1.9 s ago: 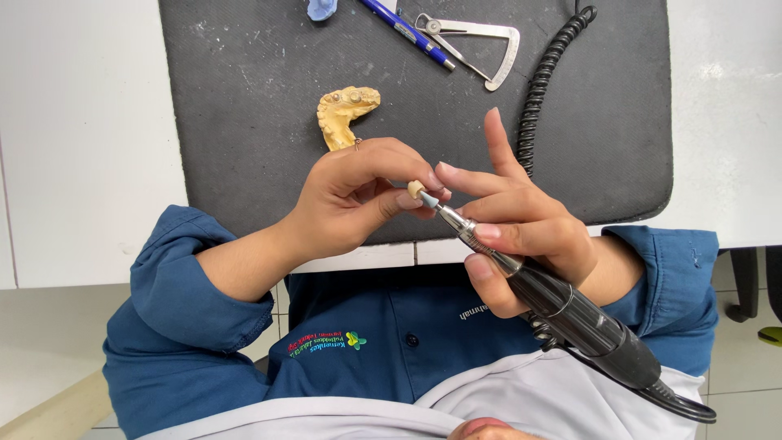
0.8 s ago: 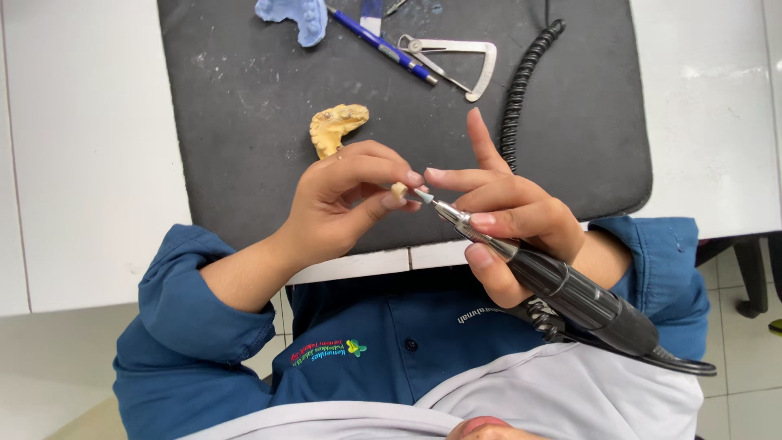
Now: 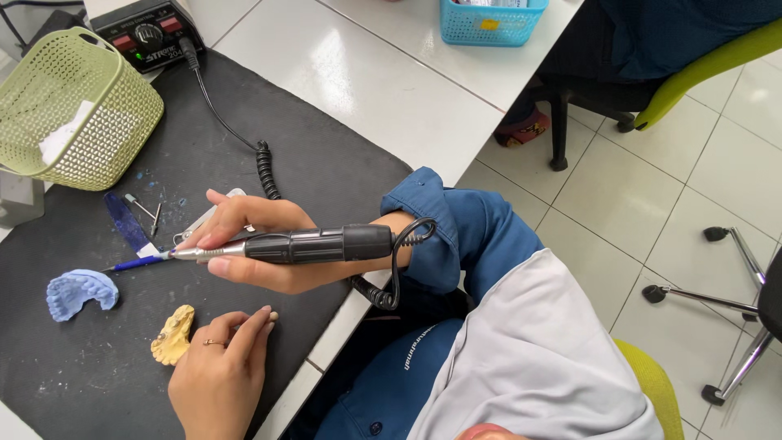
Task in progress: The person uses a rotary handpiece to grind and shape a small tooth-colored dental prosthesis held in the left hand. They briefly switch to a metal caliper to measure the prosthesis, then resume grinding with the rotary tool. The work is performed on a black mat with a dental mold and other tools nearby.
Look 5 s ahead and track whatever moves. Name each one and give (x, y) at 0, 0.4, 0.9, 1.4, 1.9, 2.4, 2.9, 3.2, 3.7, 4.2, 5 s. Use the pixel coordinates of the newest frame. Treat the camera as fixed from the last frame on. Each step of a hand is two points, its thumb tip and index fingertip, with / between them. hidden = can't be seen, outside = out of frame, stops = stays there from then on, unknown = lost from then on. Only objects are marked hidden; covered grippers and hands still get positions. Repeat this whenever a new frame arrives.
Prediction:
black rotary handpiece: (293, 247) (284, 195) (282, 195) (301, 213) (310, 277) (316, 305) (306, 318) (305, 319) (308, 318) stops
small tooth-colored dental prosthesis: (272, 317) (247, 317) (218, 331) (186, 314) (182, 313) (187, 326) (194, 331) (197, 330) (194, 329) (197, 330) (195, 337)
left hand: (266, 322)/(263, 310) (242, 320)/(238, 306) (221, 326)/(208, 323) (194, 313)/(176, 308) (190, 315)/(172, 302) (200, 324)/(178, 317) (206, 328)/(189, 325) stops
right hand: (223, 267)/(220, 250) (218, 210)/(213, 202) (220, 214)/(223, 219) (243, 231)/(236, 232) (246, 298)/(234, 286) (262, 322)/(246, 312) (256, 332)/(233, 321) (255, 335)/(231, 322) (256, 330)/(232, 323) (258, 332)/(236, 323) (259, 334)/(238, 326)

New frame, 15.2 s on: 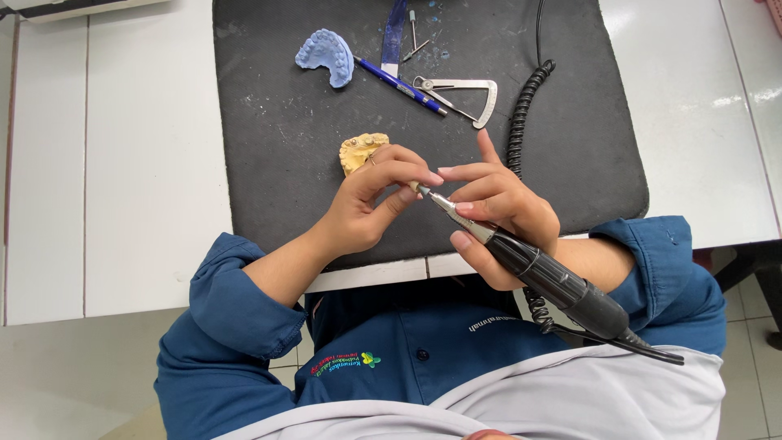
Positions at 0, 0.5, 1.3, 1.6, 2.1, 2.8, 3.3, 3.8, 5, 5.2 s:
black rotary handpiece: (540, 270) (538, 269) (533, 268) (531, 269) (532, 269) (532, 268) (530, 270) (541, 262) (528, 150) (526, 147)
small tooth-colored dental prosthesis: (415, 188) (415, 187) (416, 183) (415, 182) (416, 184) (412, 186) (412, 187) (413, 182) (363, 132) (364, 131)
left hand: (417, 196)/(432, 184) (417, 196)/(433, 182) (413, 194)/(433, 181) (412, 192)/(432, 182) (418, 196)/(432, 182) (416, 195)/(430, 183) (416, 194)/(431, 182) (413, 191)/(422, 175) (372, 118)/(345, 125) (372, 113)/(345, 125)
right hand: (462, 230)/(466, 211) (458, 230)/(465, 209) (456, 229)/(463, 208) (456, 228)/(463, 207) (456, 229)/(466, 207) (458, 233)/(466, 214) (455, 232)/(462, 213) (463, 226)/(468, 205) (452, 136)/(449, 125) (450, 134)/(447, 124)

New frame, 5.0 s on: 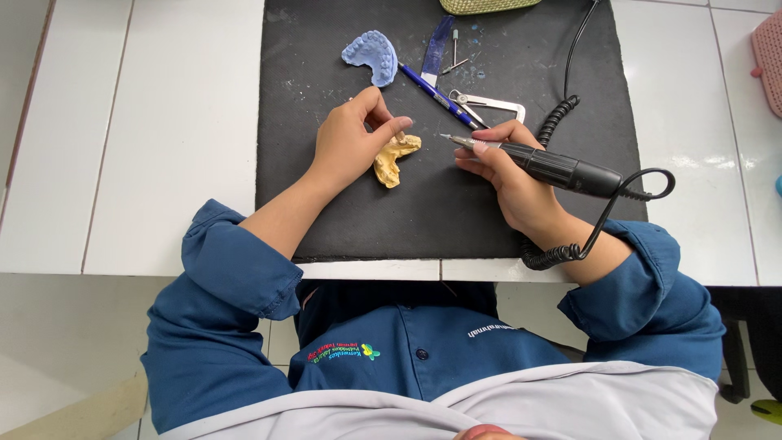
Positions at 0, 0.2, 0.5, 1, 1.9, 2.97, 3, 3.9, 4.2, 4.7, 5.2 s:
small tooth-colored dental prosthesis: (400, 136) (400, 135) hidden hidden hidden (394, 105) (395, 108) hidden hidden hidden hidden
left hand: (410, 123)/(384, 127) (410, 120)/(384, 127) (409, 124)/(380, 133) (388, 127)/(391, 132) (368, 138)/(390, 124) (388, 114)/(412, 88) (390, 117)/(414, 88) (394, 129)/(414, 100) (388, 126)/(410, 100) (388, 132)/(406, 104) (384, 123)/(380, 122)

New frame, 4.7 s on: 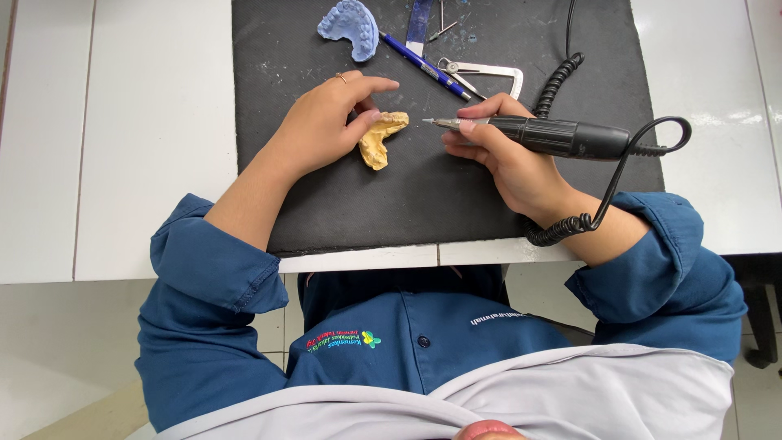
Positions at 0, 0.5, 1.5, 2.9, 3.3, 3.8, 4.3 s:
black rotary handpiece: (541, 136) (540, 136) (541, 135) (549, 120) (549, 122) (539, 134) (539, 136)
yellow dental cast: (375, 133) (375, 133) (376, 133) (435, 124) (449, 177) (376, 168) (365, 159)
left hand: (374, 116)/(392, 85) (370, 107)/(366, 106) (381, 119)/(382, 113) (427, 129)/(421, 104) (440, 204)/(420, 199) (407, 192)/(393, 190) (402, 191)/(384, 191)
right hand: (468, 124)/(465, 117) (468, 124)/(463, 117) (470, 123)/(465, 116) (485, 115)/(482, 112) (485, 116)/(481, 113) (479, 124)/(472, 119) (478, 128)/(470, 120)

